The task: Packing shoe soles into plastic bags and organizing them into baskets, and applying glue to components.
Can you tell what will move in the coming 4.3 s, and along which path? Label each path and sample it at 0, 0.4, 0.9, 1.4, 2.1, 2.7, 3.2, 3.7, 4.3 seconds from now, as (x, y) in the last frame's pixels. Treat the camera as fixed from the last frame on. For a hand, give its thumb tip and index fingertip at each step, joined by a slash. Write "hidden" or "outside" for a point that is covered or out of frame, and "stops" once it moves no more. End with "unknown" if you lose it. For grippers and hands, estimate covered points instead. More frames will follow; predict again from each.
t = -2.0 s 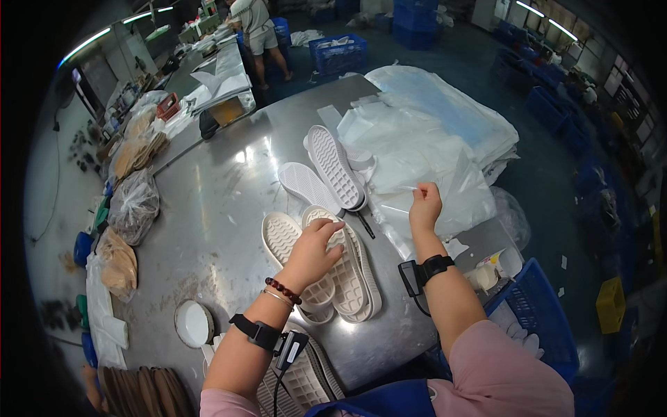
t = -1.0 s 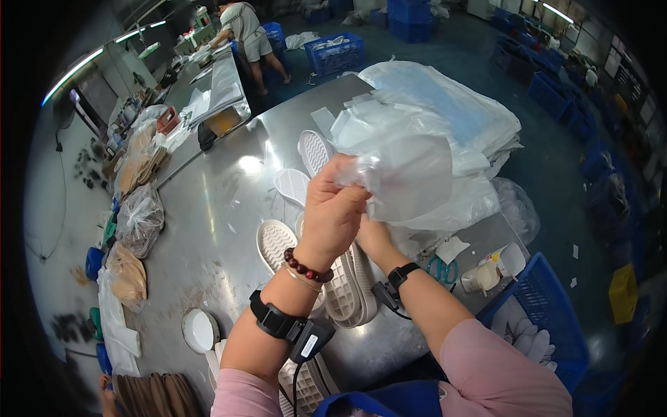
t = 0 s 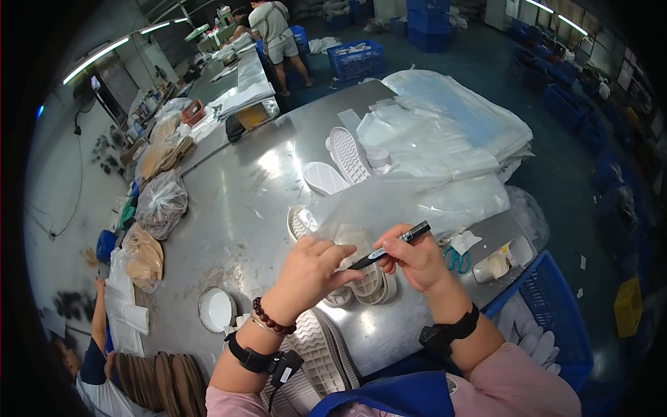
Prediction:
clear plastic bag: (365, 208) (371, 221) (293, 175) (296, 190) (295, 191) (293, 190) (292, 188) (297, 187) (301, 185)
black marker pen: (392, 245) (437, 211) (467, 180) (467, 187) (471, 197) (461, 161) (458, 195) (454, 194) (426, 209)
black marker cap: (357, 265) (353, 288) (161, 214) (185, 216) (186, 216) (187, 213) stops
left hand: (357, 274)/(352, 253) (351, 298)/(343, 297) (164, 218)/(173, 212) (186, 219)/(194, 214) (188, 220)/(196, 215) (190, 219)/(196, 211) (194, 214)/(199, 209) unknown
right hand: (387, 243)/(381, 245) (437, 209)/(430, 211) (460, 176)/(461, 178) (460, 183)/(463, 187) (464, 196)/(467, 200) (456, 187)/(453, 170) (451, 184)/(448, 191) (447, 192)/(451, 195) (415, 226)/(424, 206)

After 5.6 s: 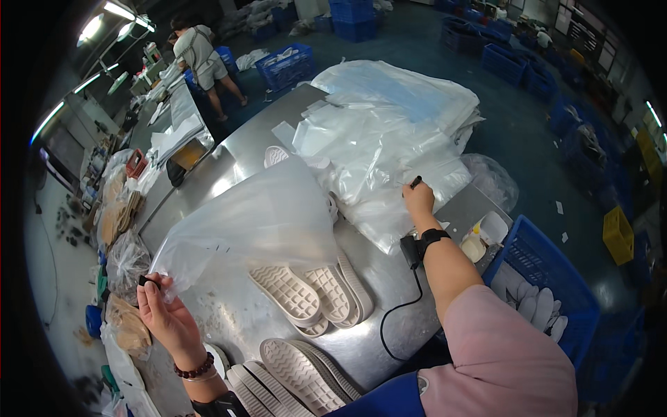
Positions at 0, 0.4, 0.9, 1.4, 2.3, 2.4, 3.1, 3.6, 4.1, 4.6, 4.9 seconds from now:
clear plastic bag: (252, 221) (257, 217) (247, 234) (309, 222) (265, 224) (261, 230) outside (442, 403) outside outside outside
black marker pen: (414, 183) (424, 184) (371, 252) (347, 264) (388, 190) (391, 182) stops
black marker cap: (145, 280) (150, 281) (275, 284) (319, 287) (375, 198) stops
left hand: (146, 287)/(150, 278) (154, 285)/(157, 279) (282, 289)/(271, 279) (298, 295)/(297, 289) (105, 353)/(105, 335) (106, 367)/(110, 354) outside outside outside outside outside
right hand: (408, 184)/(412, 187) (418, 182)/(421, 186) (358, 263)/(352, 249) (340, 258)/(335, 266) (380, 180)/(372, 193) (381, 181)/(373, 193) (541, 402)/outside outside outside outside (505, 413)/(499, 413)

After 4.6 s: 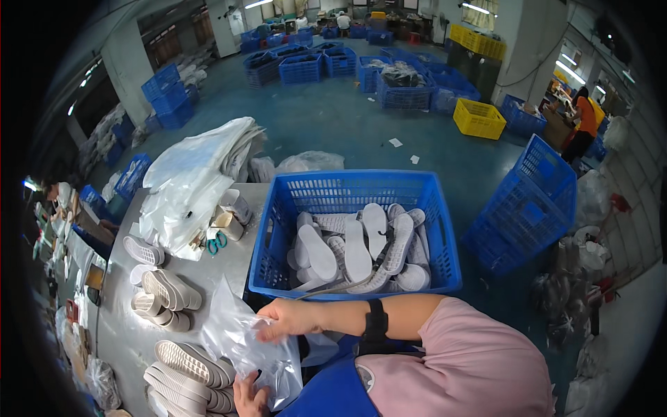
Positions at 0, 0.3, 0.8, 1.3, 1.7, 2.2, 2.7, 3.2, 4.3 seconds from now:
clear plastic bag: (250, 344) (250, 330) (269, 358) (233, 379) (199, 405) (186, 403) (173, 363) (171, 373) (202, 375)
left hand: (273, 395)/(266, 382) (268, 394)/(269, 386) (246, 367)/(238, 371) (216, 409)/outside outside outside outside outside outside
right hand: (259, 333)/(259, 334) (262, 305)/(263, 309) (212, 338)/(240, 352) (249, 344)/(209, 343) (202, 299)/(191, 310) (165, 303)/(167, 305) (164, 345)/(165, 345) (188, 327)/(186, 333) (205, 321)/(206, 328)

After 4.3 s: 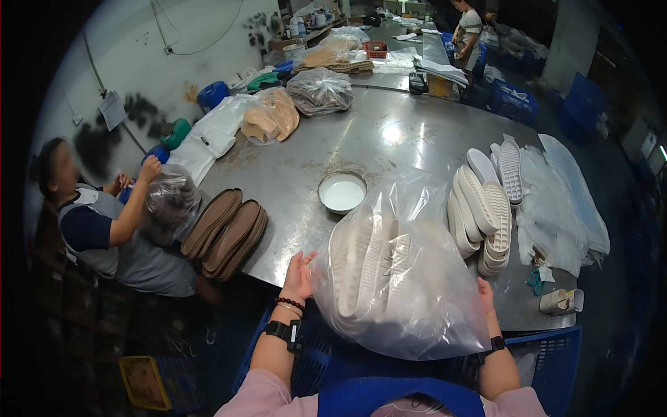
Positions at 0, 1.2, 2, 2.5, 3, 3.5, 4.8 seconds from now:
clear plastic bag: (401, 273) (381, 292) (416, 300) (412, 294) (478, 349) (469, 298) (418, 332)
stack of cream shoe soles: (386, 269) (377, 299) (436, 294) (431, 305) stops
left hand: (313, 256)/(319, 255) (327, 252)/(337, 261) (374, 264)/(388, 261) (280, 302)/(275, 286) (467, 350)/(439, 374) (444, 267)/(455, 250) (423, 320)/(422, 307)
right hand: (469, 282)/(458, 281) (417, 257)/(411, 249) (405, 346)/(414, 343) (505, 281)/(523, 253) (437, 400)/(462, 335) (418, 375)/(434, 353) (438, 250)/(441, 250)

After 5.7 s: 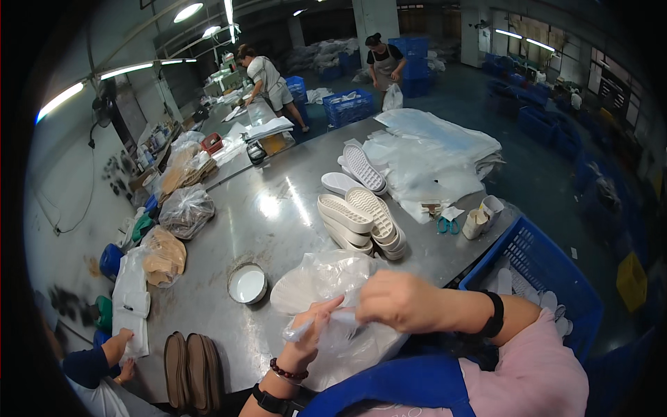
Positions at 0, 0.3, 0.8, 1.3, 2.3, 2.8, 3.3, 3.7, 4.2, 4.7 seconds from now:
clear plastic bag: (336, 313) (338, 318) (335, 321) (422, 329) (558, 186) hidden hidden hidden hidden hidden
stack of cream shoe soles: (331, 313) (331, 313) (338, 321) (441, 327) (558, 189) hidden hidden hidden hidden hidden
left hand: (332, 313)/(343, 309) (332, 335)/(341, 310) (283, 335)/(267, 310) (337, 366)/(347, 360) (349, 314)/(342, 307) (364, 215)/(364, 209) (346, 217)/(349, 213) (345, 206)/(348, 202) (344, 202)/(347, 197) (364, 182)/(369, 176)
right hand: (368, 322)/(367, 317) (367, 309)/(364, 304) (332, 329)/(330, 320) (430, 334)/(428, 327) (567, 160)/(567, 156) (446, 109)/(439, 107) (394, 166)/(396, 159) (420, 204)/(431, 203) (421, 174)/(420, 172) (439, 159)/(441, 158)

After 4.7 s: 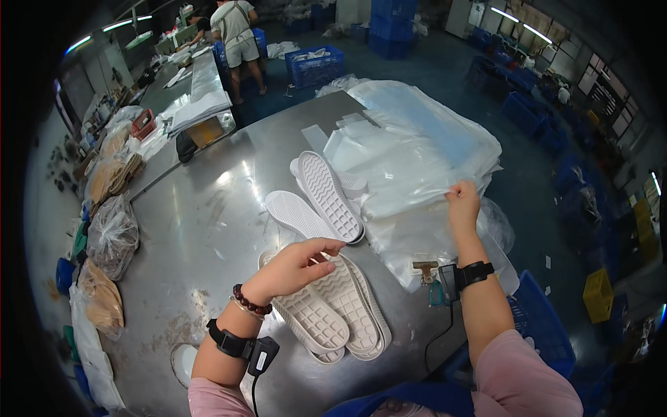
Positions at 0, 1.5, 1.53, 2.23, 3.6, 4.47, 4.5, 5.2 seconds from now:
clear plastic bag: (422, 188) (443, 220) (444, 219) (493, 199) outside outside outside outside
left hand: (333, 268)/(342, 248) (379, 253)/(400, 234) (379, 253)/(399, 234) (388, 249)/(393, 228) outside outside outside unknown
right hand: (446, 196)/(450, 194) (423, 229)/(425, 227) (422, 228)/(426, 226) (583, 202)/(570, 178) (520, 411)/(503, 412) outside outside (436, 339)/(444, 328)

